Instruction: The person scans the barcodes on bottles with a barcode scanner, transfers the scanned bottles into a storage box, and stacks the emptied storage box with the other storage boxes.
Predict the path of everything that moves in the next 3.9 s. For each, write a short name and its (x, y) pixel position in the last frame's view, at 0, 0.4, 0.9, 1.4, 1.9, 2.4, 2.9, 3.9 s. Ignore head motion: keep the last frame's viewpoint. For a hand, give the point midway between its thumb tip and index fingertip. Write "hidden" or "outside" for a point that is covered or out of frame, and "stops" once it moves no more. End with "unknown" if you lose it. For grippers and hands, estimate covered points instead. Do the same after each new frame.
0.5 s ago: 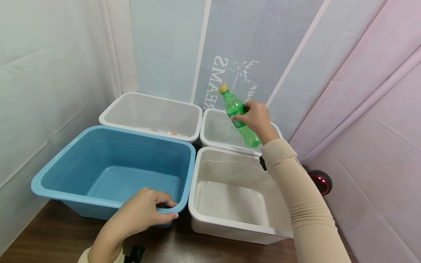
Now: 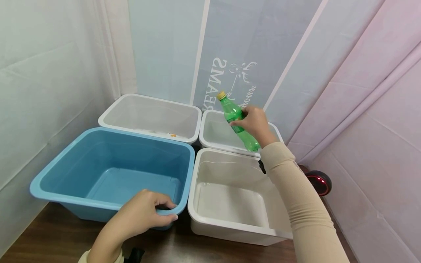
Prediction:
green plastic bottle with yellow cap: (237, 123) (238, 127) (237, 131) (237, 135) (236, 137) (236, 138) (236, 146) hidden
right hand: (238, 120) (238, 124) (238, 129) (238, 133) (238, 137) (237, 137) (241, 135) (245, 135)

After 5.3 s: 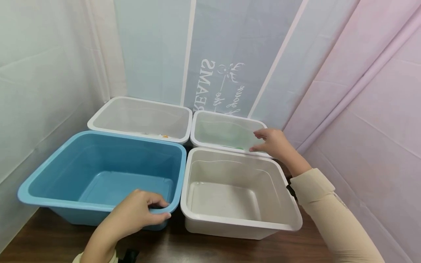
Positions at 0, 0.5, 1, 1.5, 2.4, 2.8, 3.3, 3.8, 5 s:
beige plastic storage box: (236, 193) (236, 193) (236, 193) (236, 193) (236, 193) (237, 194) (241, 197) (248, 204) (257, 209)
left hand: (174, 216) (174, 216) (174, 215) (173, 215) (174, 216) (174, 207) (175, 191) (191, 190) (203, 202)
right hand: (256, 142) (267, 160) (281, 173) (290, 187) (290, 191) (292, 190) (297, 194) (304, 201) (311, 206)

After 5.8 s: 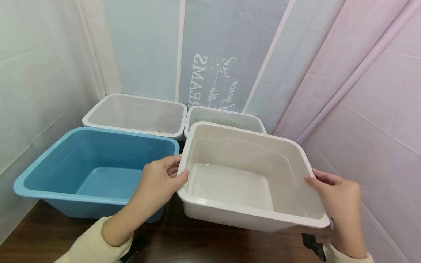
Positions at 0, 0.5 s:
beige plastic storage box: (245, 178) (245, 163)
left hand: (190, 165) (183, 148)
right hand: (311, 175) (317, 160)

